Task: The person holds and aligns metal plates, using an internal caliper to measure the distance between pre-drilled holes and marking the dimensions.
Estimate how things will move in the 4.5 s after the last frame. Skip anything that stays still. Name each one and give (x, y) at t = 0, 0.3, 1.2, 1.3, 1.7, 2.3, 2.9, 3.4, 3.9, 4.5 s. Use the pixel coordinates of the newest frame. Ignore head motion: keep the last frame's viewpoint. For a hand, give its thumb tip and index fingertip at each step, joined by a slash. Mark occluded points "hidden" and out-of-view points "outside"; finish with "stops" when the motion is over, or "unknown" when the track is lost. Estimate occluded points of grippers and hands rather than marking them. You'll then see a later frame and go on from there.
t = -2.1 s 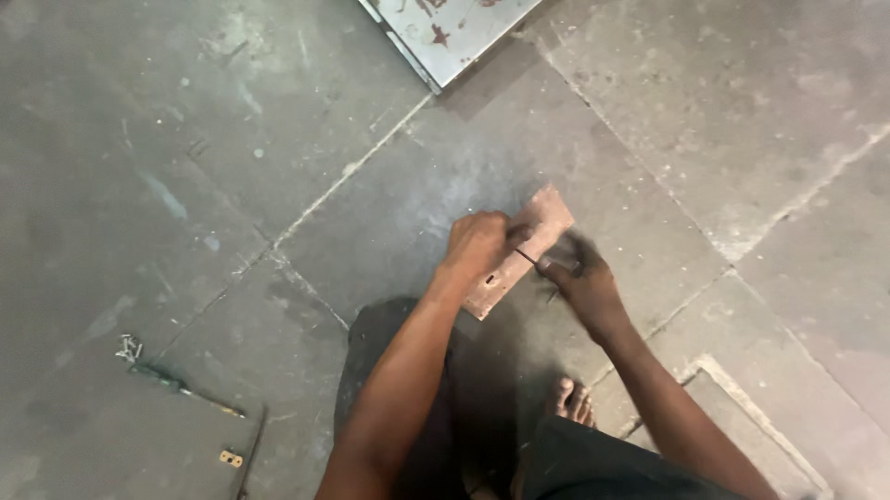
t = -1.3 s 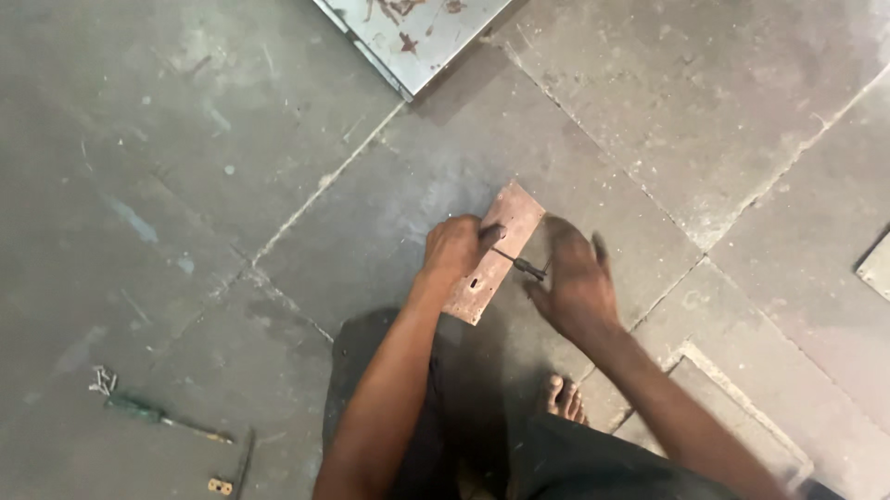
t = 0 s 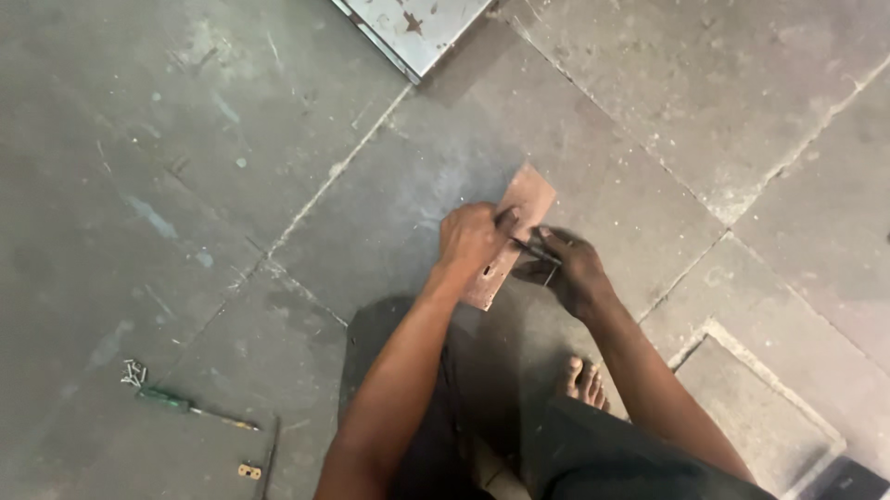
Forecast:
reddish-brown drilled metal plate: (509, 237) (508, 229) (518, 239) (513, 242) (530, 257) (548, 223) (582, 206) (573, 203) (573, 206) (541, 203)
T-handle tap wrench: (537, 251) (537, 243) (550, 249) (546, 248) (561, 266) (585, 246) (604, 238) (606, 239) (594, 242) (594, 212)
left hand: (514, 218)/(492, 225) (505, 207)/(487, 219) (520, 218)/(499, 234) (514, 213)/(493, 230) (536, 231)/(513, 246) (551, 233)/(545, 235) (564, 261)/(562, 204) (559, 257)/(561, 204) (559, 256)/(560, 201) (545, 234)/(554, 209)
right hand: (544, 230)/(533, 226) (543, 257)/(547, 225) (563, 242)/(558, 230) (568, 250)/(582, 218) (561, 265)/(573, 224) (621, 234)/(579, 247) (636, 220)/(610, 219) (640, 218)/(595, 233) (619, 225)/(589, 229) (613, 270)/(631, 224)

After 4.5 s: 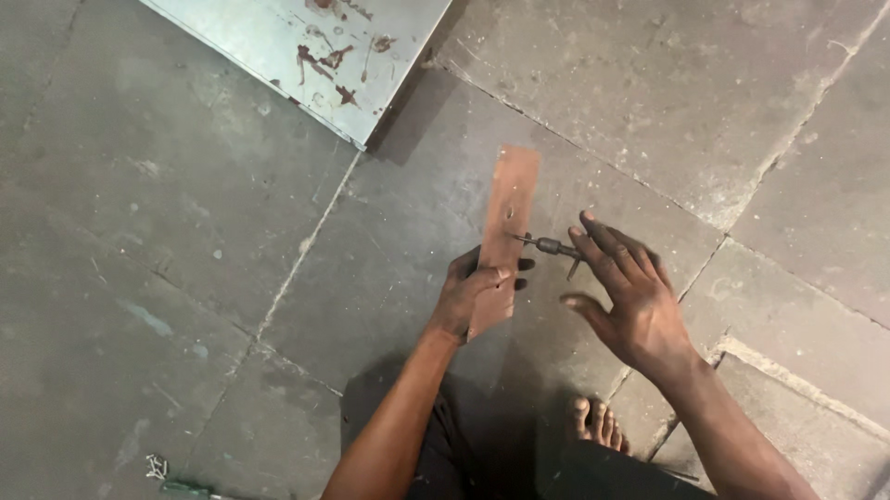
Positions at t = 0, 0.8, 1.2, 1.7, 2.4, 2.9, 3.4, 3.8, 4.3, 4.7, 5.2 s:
reddish-brown drilled metal plate: (503, 236) (512, 235) (535, 256) (516, 241) (520, 244) (541, 252) (531, 248) (527, 242) (517, 241) stops
T-handle tap wrench: (551, 246) (559, 253) (578, 279) (557, 258) (560, 262) (572, 279) (566, 269) (563, 263) (558, 262) stops
left hand: (509, 272)/(521, 238) (514, 279)/(518, 236) (536, 301)/(532, 252) (520, 284)/(515, 231) (526, 284)/(510, 237) (539, 301)/(526, 246) (537, 298)/(521, 241) (532, 291)/(518, 237) (523, 286)/(508, 235) stops
right hand: (578, 308)/(593, 252) (595, 272)/(601, 254) (573, 285)/(586, 251) (596, 260)/(592, 251) (602, 239)/(581, 274) (588, 260)/(589, 260) (581, 266)/(587, 252) (587, 239)/(569, 270) (585, 241)/(569, 287) (588, 242)/(565, 278) (589, 250)/(572, 265)

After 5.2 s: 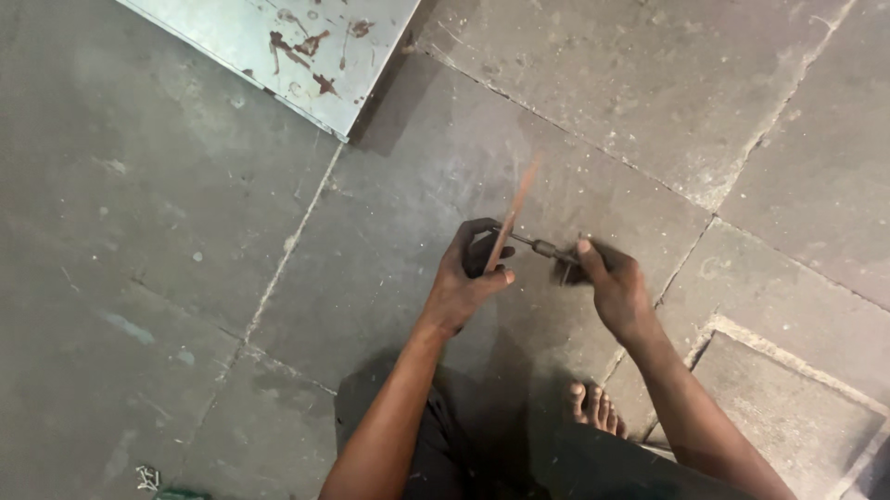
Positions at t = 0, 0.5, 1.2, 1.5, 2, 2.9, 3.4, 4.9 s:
reddish-brown drilled metal plate: (503, 235) (508, 233) (506, 238) (508, 237) (516, 238) (534, 239) (517, 235) (514, 243)
T-handle tap wrench: (545, 249) (548, 249) (546, 248) (550, 249) (555, 252) (572, 256) (560, 239) (555, 256)
left hand: (511, 274)/(496, 222) (514, 275)/(499, 226) (504, 275)/(500, 230) (511, 274)/(502, 228) (517, 280)/(511, 233) (538, 285)/(521, 228) (521, 270)/(510, 221) (520, 286)/(512, 233)
right hand: (577, 237)/(561, 253) (587, 252)/(584, 246) (573, 282)/(590, 246) (588, 252)/(592, 244) (594, 248)/(587, 253) (595, 238)/(578, 254) (574, 260)/(567, 274) (588, 266)/(585, 225)

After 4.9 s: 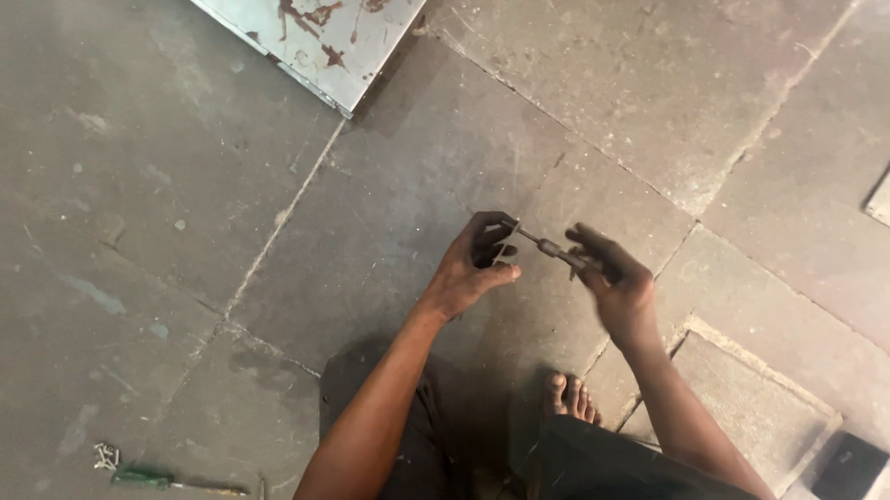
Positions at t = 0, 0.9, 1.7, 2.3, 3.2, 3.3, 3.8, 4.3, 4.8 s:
reddish-brown drilled metal plate: (512, 233) (603, 335) (605, 329) (613, 331) (609, 325) (610, 324) (606, 321) (599, 312) (583, 284)
T-handle tap wrench: (551, 249) (591, 351) hidden hidden hidden hidden hidden hidden (577, 318)
left hand: (516, 275)/(510, 224) (560, 370)/(582, 312) (565, 371)/(580, 290) (569, 374)/(586, 290) (566, 370)/(581, 287) (566, 371)/(581, 288) (561, 366)/(577, 284) (563, 354)/(568, 272) (561, 330)/(547, 260)
right hand: (581, 260)/(581, 220) (572, 355)/(598, 342) (582, 335)/(578, 320) (588, 330)/(592, 314) (588, 326)/(590, 315) (595, 318)/(596, 309) (583, 327)/(585, 311) (568, 329)/(580, 305) (571, 320)/(582, 299)

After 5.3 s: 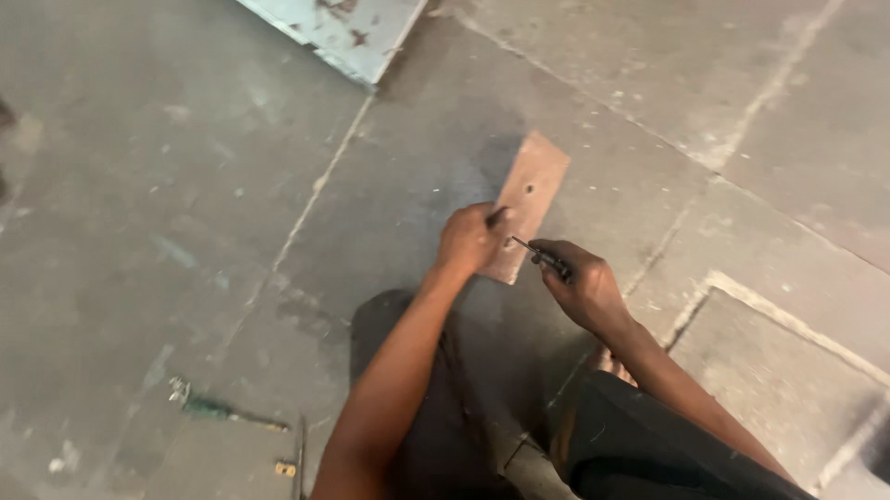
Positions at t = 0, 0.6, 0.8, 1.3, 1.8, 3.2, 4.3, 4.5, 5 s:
reddish-brown drilled metal plate: (523, 207) (541, 201) (540, 197) (549, 194) (552, 201) (544, 198) (533, 169) (531, 173) (529, 166)
T-handle tap wrench: (544, 257) (520, 230) (535, 236) (535, 226) (545, 239) (544, 241) (554, 222) (539, 223) (548, 217)
left hand: (510, 215)/(496, 221) (524, 207)/(523, 199) (527, 201)/(526, 196) (537, 199)/(537, 187) (537, 204)/(531, 202) (531, 200)/(529, 199) (520, 180)/(515, 184) (515, 183)/(511, 190) (515, 181)/(510, 194)
right hand: (543, 269)/(536, 242) (527, 242)/(522, 232) (530, 222)/(531, 210) (550, 252)/(529, 226) (538, 233)/(532, 226) (537, 229)/(533, 233) (576, 208)/(575, 193) (555, 229)/(559, 184) (552, 221)/(552, 190)

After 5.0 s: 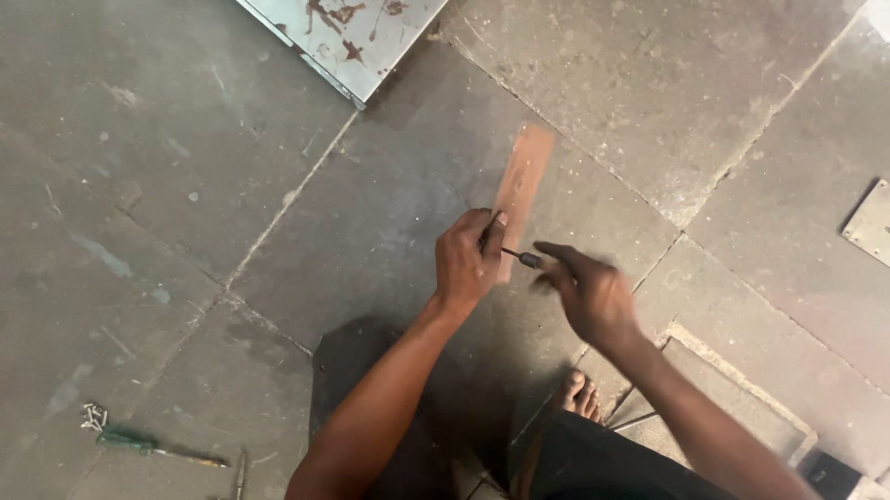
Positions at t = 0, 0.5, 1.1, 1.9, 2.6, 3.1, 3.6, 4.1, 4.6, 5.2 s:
reddish-brown drilled metal plate: (515, 204) (507, 198) (515, 213) (527, 225) outside outside outside outside outside outside
T-handle tap wrench: (533, 260) (529, 254) (537, 267) (548, 279) outside outside outside outside outside outside
left hand: (500, 218)/(492, 230) (495, 217)/(490, 223) (509, 224)/(503, 224) (521, 240)/(516, 240) outside outside outside outside outside outside
right hand: (537, 266)/(538, 233) (539, 254)/(536, 241) (565, 247)/(554, 233) (571, 254)/(537, 273) outside outside outside outside outside outside

